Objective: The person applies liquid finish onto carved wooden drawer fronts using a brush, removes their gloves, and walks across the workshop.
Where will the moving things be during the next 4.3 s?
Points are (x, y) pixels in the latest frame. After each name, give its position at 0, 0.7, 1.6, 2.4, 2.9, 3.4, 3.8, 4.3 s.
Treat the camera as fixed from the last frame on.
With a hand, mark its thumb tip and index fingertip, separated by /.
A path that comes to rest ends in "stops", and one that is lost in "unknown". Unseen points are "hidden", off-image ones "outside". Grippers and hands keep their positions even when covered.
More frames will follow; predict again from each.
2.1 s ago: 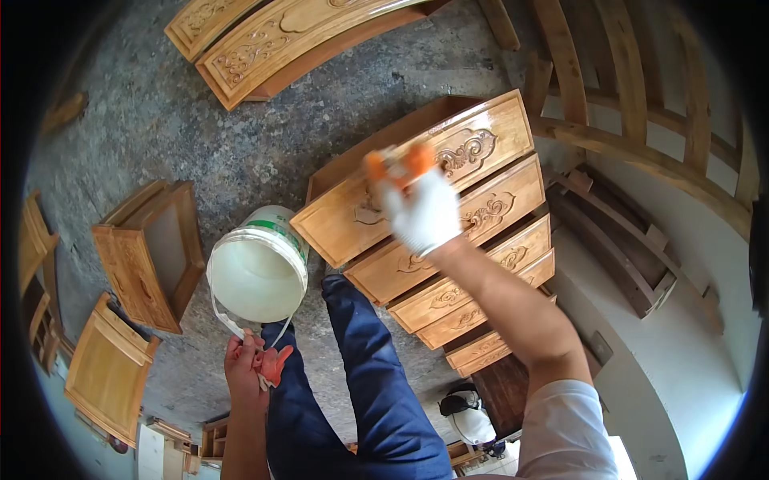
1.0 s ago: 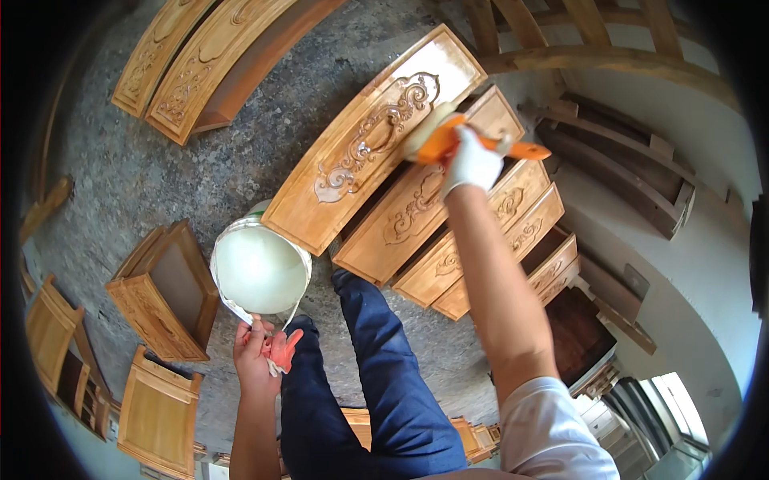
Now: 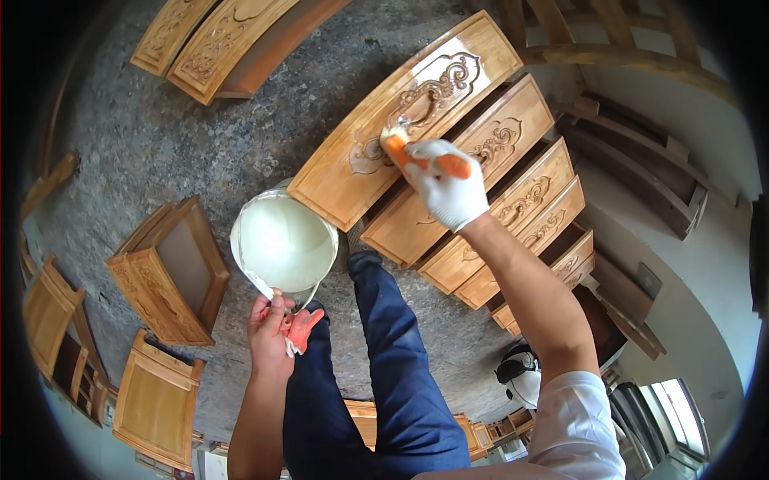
white plastic bucket: (284, 240) (280, 247) (271, 257) (255, 288) (248, 294) (262, 281) (272, 269) (278, 262)
orange paint brush: (415, 156) (433, 129) (424, 127) (287, 248) (357, 269) (366, 271) (486, 135) (392, 168)
left hand: (277, 300)/(283, 293) (281, 307)/(284, 299) (276, 315)/(283, 310) (270, 332)/(273, 324) (258, 337)/(268, 332) (260, 332)/(267, 333) (266, 329)/(272, 324) (274, 328)/(280, 324)
right hand: (428, 153)/(422, 143) (437, 132)/(431, 122) (413, 129)/(417, 116) (289, 236)/(287, 227) (359, 273)/(357, 257) (360, 269)/(363, 255) (480, 128)/(482, 120) (405, 164)/(406, 153)

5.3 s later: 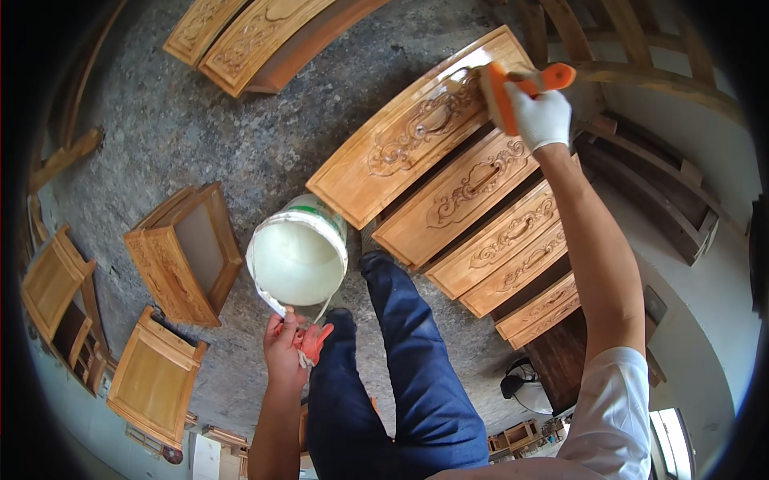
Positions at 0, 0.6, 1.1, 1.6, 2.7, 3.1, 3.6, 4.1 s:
white plastic bucket: (298, 253) (296, 313) (334, 309) (350, 290) (346, 286) (341, 287) (355, 284) (358, 275)
orange paint brush: (514, 92) (308, 275) (426, 284) (425, 243) (381, 224) (574, 99) (587, 136) (574, 163)
left hand: (289, 314)/(294, 312) (321, 361)/(323, 352) (338, 351)/(341, 346) (345, 349)/(346, 340) (348, 343)/(353, 340) (347, 341)/(351, 336) (346, 336)/(352, 337) (348, 324)/(354, 324)
right hand: (510, 88)/(516, 82) (312, 284)/(317, 277) (436, 274)/(428, 269) (428, 253)/(431, 240) (388, 242)/(392, 230) (571, 97)/(578, 98) (586, 119)/(587, 123) (571, 159)/(567, 158)

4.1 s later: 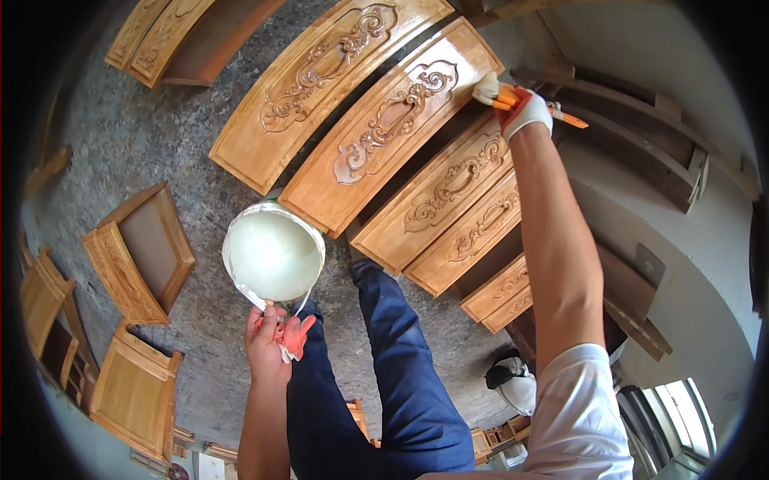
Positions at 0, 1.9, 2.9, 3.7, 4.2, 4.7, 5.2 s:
white plastic bucket: (274, 253) (254, 285) (268, 262) (278, 261) (275, 257) (279, 257) (273, 264)
orange paint brush: (514, 100) (346, 192) (440, 106) (399, 154) (439, 100) (470, 110) (440, 125)
left hand: (268, 309)/(276, 309) (255, 332)/(267, 334) (261, 316)/(268, 317) (270, 311)/(278, 313) (272, 312)/(279, 312) (273, 311)/(279, 311) (272, 320)/(280, 320)
right hand: (508, 95)/(506, 97) (331, 228)/(327, 215) (454, 106)/(455, 100) (416, 142)/(406, 128) (451, 97)/(452, 90) (468, 103)/(474, 99) (427, 124)/(433, 123)

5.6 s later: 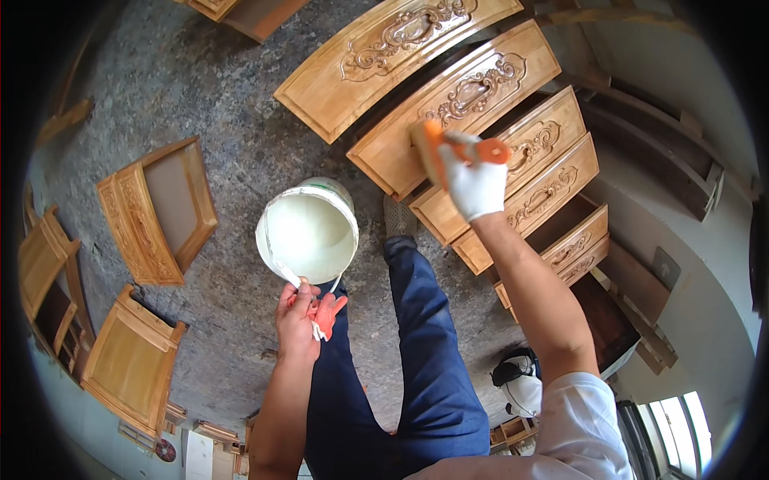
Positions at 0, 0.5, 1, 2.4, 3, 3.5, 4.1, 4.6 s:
white plastic bucket: (308, 233) (310, 235) (328, 242) (338, 300) (385, 267) (370, 270) (382, 262) (386, 260)
orange paint brush: (447, 151) (464, 150) (503, 144) (335, 261) (512, 185) (499, 176) (458, 192) (591, 94)
left hand: (301, 283)/(311, 287) (301, 290)/(309, 294) (315, 301)/(322, 303) (362, 348)/(361, 338) (376, 327)/(375, 320) (368, 324)/(368, 320) (377, 317)/(381, 318) (383, 314)/(389, 317)
right hand: (446, 153)/(443, 143) (469, 148)/(468, 140) (505, 142)/(505, 136) (343, 271)/(349, 265) (514, 188)/(513, 181) (505, 184)/(503, 172) (472, 199)/(468, 183) (587, 97)/(587, 93)

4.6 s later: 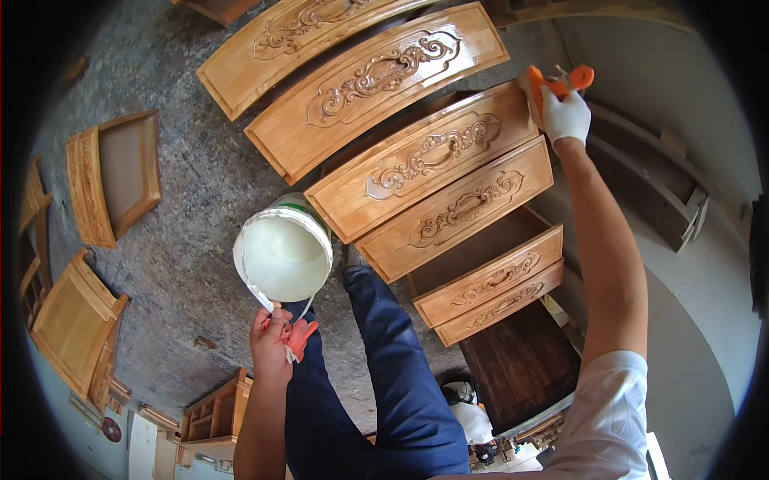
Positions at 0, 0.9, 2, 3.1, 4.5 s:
white plastic bucket: (285, 251) (249, 277) (267, 264) (256, 261) (280, 259)
orange paint brush: (548, 91) (318, 280) (546, 103) (423, 201) (402, 224)
left hand: (273, 308)/(281, 313) (248, 327)/(258, 328) (248, 323)/(255, 328) (240, 317)/(246, 320) (260, 317)/(266, 323)
right hand: (541, 92)/(545, 91) (326, 262)/(332, 253) (550, 101)/(554, 96) (412, 213)/(418, 201) (412, 228)/(412, 216)

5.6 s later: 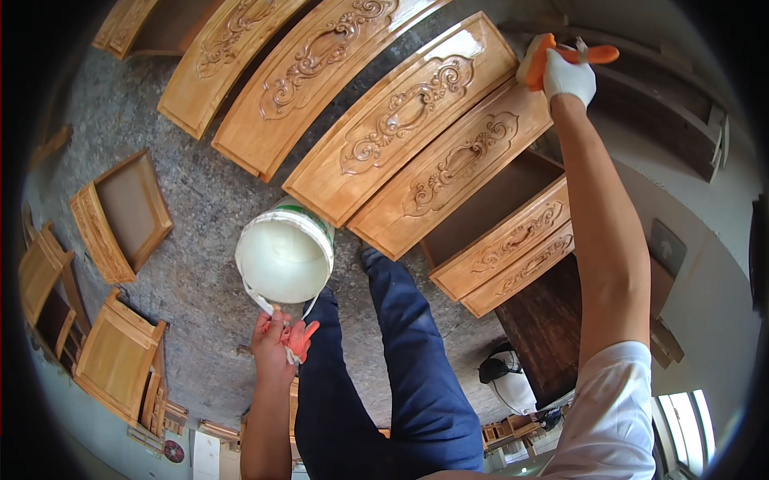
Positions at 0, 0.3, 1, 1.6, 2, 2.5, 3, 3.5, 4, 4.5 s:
white plastic bucket: (286, 252) (280, 255) (263, 297) (307, 288) (312, 282) (314, 280) (315, 281) (297, 298) (315, 281) (335, 266)
orange paint brush: (552, 60) (386, 208) (298, 287) (401, 274) (403, 224) (553, 90) (342, 282) (395, 276) (570, 124) (499, 163)
left hand: (275, 316)/(281, 316) (269, 313)/(274, 309) (285, 345)/(288, 339) (310, 336)/(313, 332) (308, 338)/(312, 334) (308, 335)/(312, 334) (310, 337)/(316, 340) (293, 342)/(302, 345) (300, 334)/(307, 337) (322, 313)/(329, 319)
right hand: (541, 57)/(549, 57) (395, 203)/(397, 189) (292, 288)/(300, 272) (410, 268)/(406, 257) (414, 232)/(412, 218) (548, 94)/(552, 96) (356, 273)/(355, 261) (405, 280)/(399, 271) (563, 130)/(565, 120) (495, 177)/(495, 164)

